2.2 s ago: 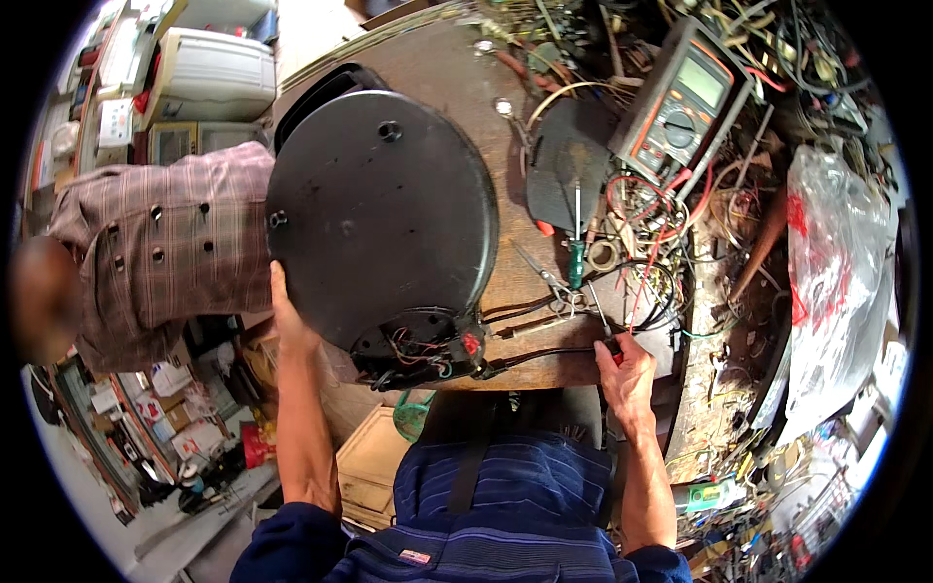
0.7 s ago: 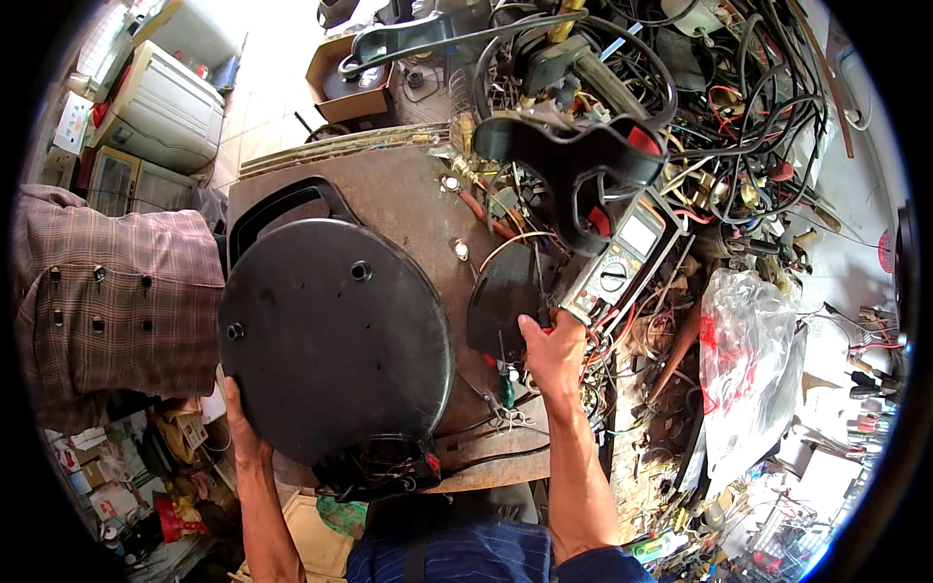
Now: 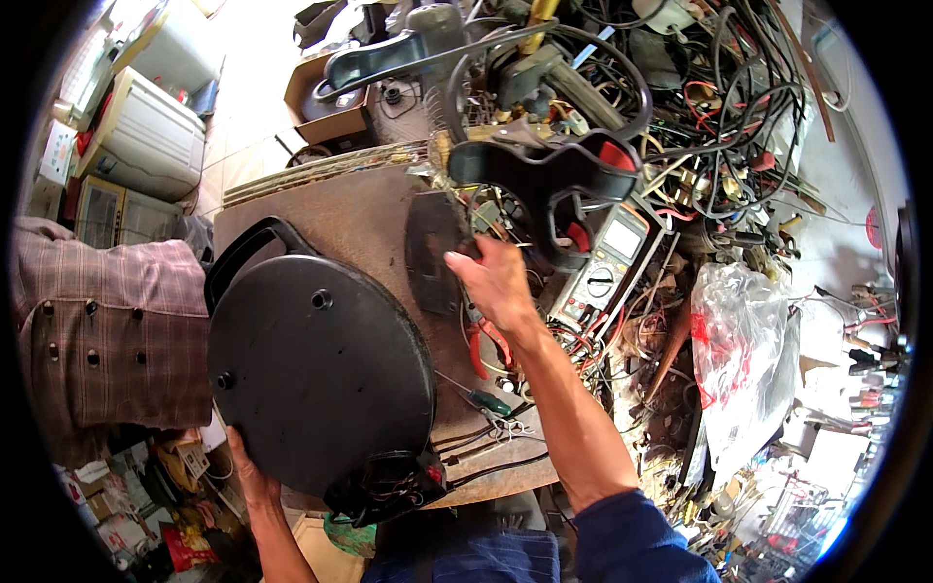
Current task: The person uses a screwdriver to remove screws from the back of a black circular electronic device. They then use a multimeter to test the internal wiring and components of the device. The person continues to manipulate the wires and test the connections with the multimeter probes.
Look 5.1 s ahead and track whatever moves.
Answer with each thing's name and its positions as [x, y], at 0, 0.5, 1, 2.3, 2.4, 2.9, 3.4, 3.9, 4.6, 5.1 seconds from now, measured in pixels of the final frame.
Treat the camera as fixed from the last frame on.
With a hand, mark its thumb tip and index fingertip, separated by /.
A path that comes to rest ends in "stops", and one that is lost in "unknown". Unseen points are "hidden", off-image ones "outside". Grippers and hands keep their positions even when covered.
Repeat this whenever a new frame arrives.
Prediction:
red and black handled screwdriver: [474, 248] [444, 295] [622, 414] [603, 466] stops
flat black plastic cover plate: [436, 251] [388, 240] stops
grey and orange multimeter: [609, 265] [609, 265] [609, 265] [609, 265] [609, 265] [609, 265] [609, 265] [556, 258] [470, 273] [499, 284]
left hand: [225, 431]/[246, 404] [222, 432]/[241, 405] [213, 420]/[240, 401] [571, 425]/[586, 400] [581, 416]/[601, 388] [579, 386]/[588, 357] [561, 304]/[552, 279] [529, 245]/[510, 249] [446, 271]/[431, 263] [542, 375]/[555, 364]
right hand: [452, 254]/[452, 247] [441, 318]/[454, 308] [612, 422]/[623, 409] [603, 478]/[618, 463] [606, 470]/[620, 456] stops

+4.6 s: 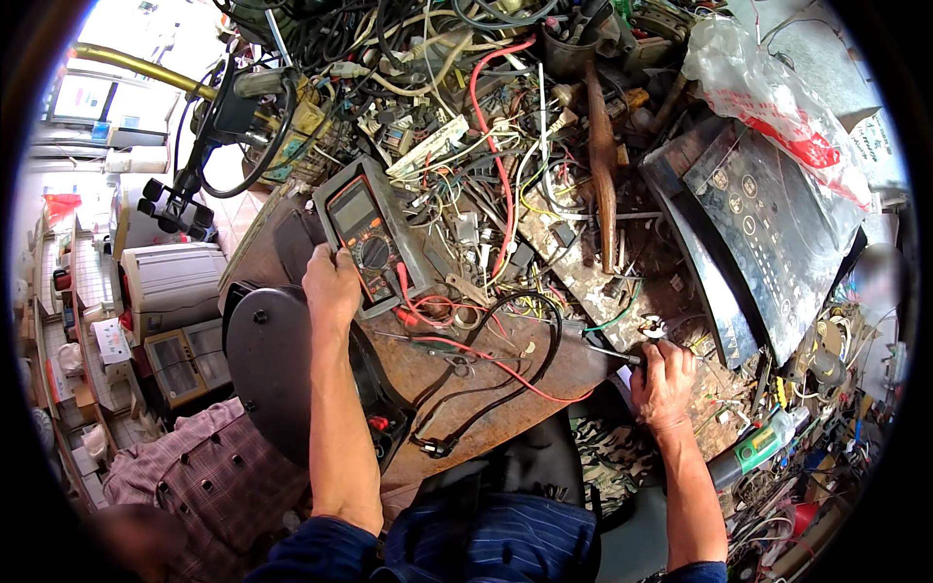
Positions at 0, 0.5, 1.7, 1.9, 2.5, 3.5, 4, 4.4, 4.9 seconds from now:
red and black handled screwdriver: [631, 359] [631, 360] [631, 362] [630, 361] [627, 361] [627, 361] [638, 352] [651, 361] [434, 514]
left hand: [341, 248]/[337, 249] [471, 295]/[483, 276] [482, 337]/[490, 306] [473, 328]/[479, 296] [462, 288]/[462, 276] [475, 284]/[472, 274] [470, 321]/[463, 313] [459, 479]/[466, 469] [379, 504]/[381, 498]
right hand: [641, 370]/[646, 344] [642, 373]/[647, 345] [642, 373]/[647, 345] [641, 373]/[646, 344] [639, 373]/[645, 345] [638, 372]/[644, 345] [645, 361]/[650, 337] [646, 375]/[649, 345] [454, 527]/[427, 510]

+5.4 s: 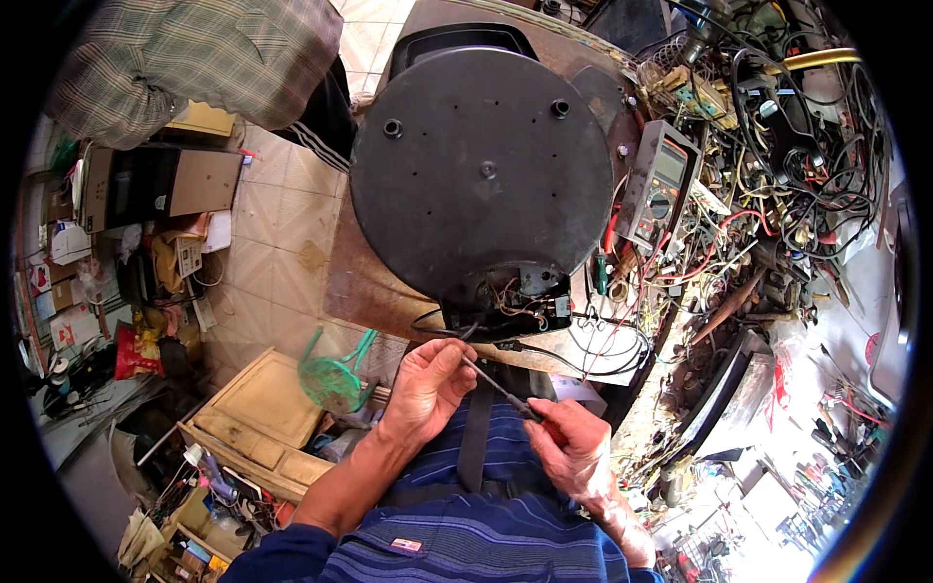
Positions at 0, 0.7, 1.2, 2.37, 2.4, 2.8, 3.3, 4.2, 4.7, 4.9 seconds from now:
red and black handled screwdriver: [520, 407] [496, 356] [490, 336] [466, 313] [466, 314] [463, 310] [473, 297] hidden hidden hidden
small metal screw: [464, 357] [461, 298] [461, 288] hidden hidden hidden hidden hidden hidden hidden
left hand: [448, 348]/[457, 346] [455, 314]/[478, 301] [457, 315]/[479, 299] [449, 311]/[426, 287] [449, 311]/[425, 288] [404, 255]/[375, 231] [408, 241]/[405, 221] [402, 245]/[405, 221] [378, 237]/[392, 223] [370, 244]/[384, 235]
right hand: [528, 427]/[535, 401] [501, 394]/[509, 381] [496, 365]/[499, 348] [459, 344]/[477, 343] [461, 345]/[479, 345] [473, 346]/[474, 332] [467, 334]/[478, 331] [463, 339]/[463, 330] [425, 332]/[434, 316] [416, 329]/[430, 308]

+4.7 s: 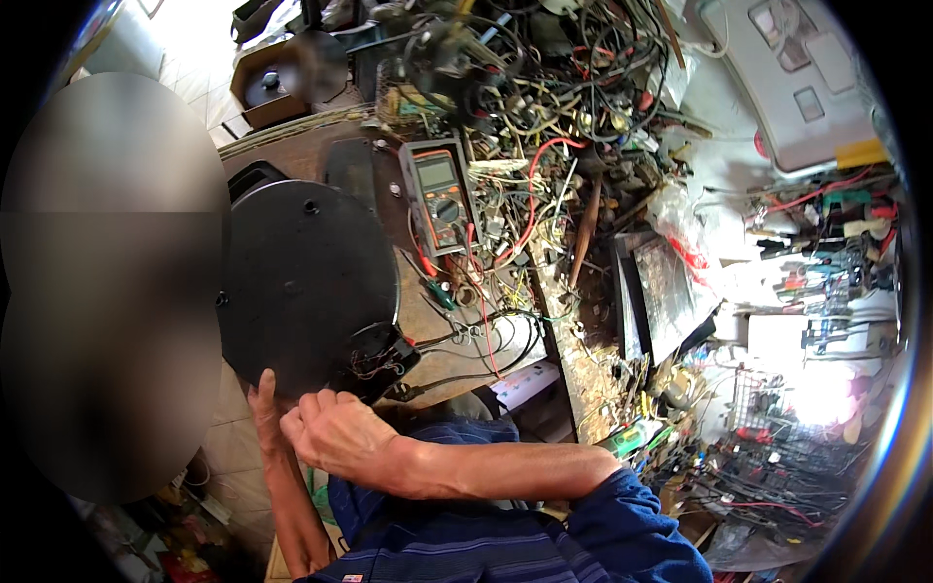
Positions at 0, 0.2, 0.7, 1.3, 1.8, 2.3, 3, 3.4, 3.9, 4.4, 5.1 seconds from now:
red and black handled screwdriver: hidden hidden [489, 376] [561, 358] [551, 359] [549, 361] [553, 364] [552, 366] [551, 366] stops
left hand: [264, 374]/[271, 357] [264, 382]/[273, 368] [236, 402]/[254, 398] [453, 408]/[449, 404] [511, 295]/[518, 283] [522, 272]/[528, 256] [508, 294]/[515, 248] [505, 308]/[502, 275] [490, 216]/[496, 188] [484, 260]/[482, 235] [476, 258]/[468, 218]
right hand: [314, 424]/[310, 410] [309, 425]/[307, 406] [494, 390]/[494, 370] [558, 368]/[572, 355] [552, 371]/[566, 354] [553, 372]/[565, 355] [555, 373]/[565, 357] [555, 376]/[565, 359] stops

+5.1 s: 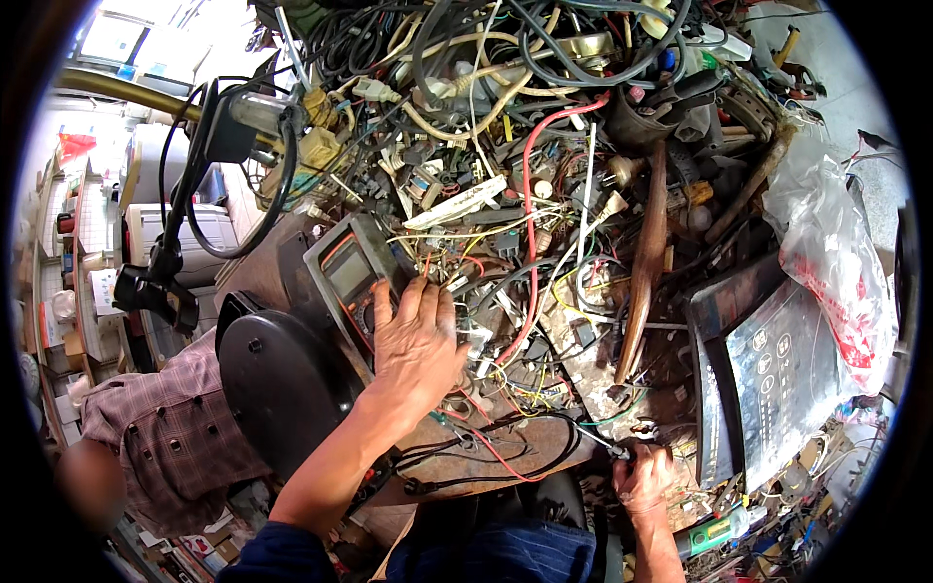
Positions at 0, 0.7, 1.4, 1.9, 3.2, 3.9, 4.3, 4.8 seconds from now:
thick red cable: [528, 201] [528, 201] [528, 201] [528, 201] [496, 195] [518, 181] stops
left hand: [467, 344]/[442, 292] [463, 357]/[447, 308] [524, 279]/[545, 234] [486, 298]/[492, 260] [489, 286]/[487, 257] [463, 255]/[452, 217] [539, 242]/[543, 200] [542, 252]/[558, 213]

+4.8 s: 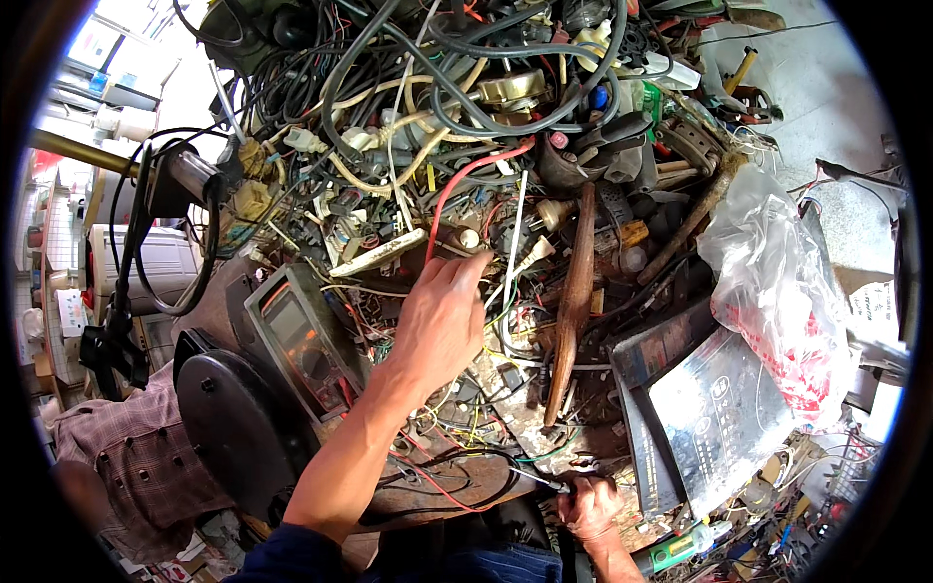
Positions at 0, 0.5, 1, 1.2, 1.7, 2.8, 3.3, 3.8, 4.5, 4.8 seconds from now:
left hand: [467, 299]/[484, 259] [419, 290]/[428, 238] [446, 344]/[448, 297] [439, 336]/[429, 269] [428, 293]/[420, 280] [428, 312]/[429, 282] [412, 343]/[423, 305] [381, 413]/[382, 396] [414, 447]/[406, 431] [401, 446]/[393, 437]
right hand: [561, 496]/[574, 481] [563, 495]/[575, 480] [565, 494]/[578, 478] [565, 493]/[579, 478] [565, 493]/[580, 478] [565, 492]/[579, 479] [570, 492]/[582, 475] [574, 491]/[586, 475] [578, 487]/[587, 470] [581, 487]/[589, 471]

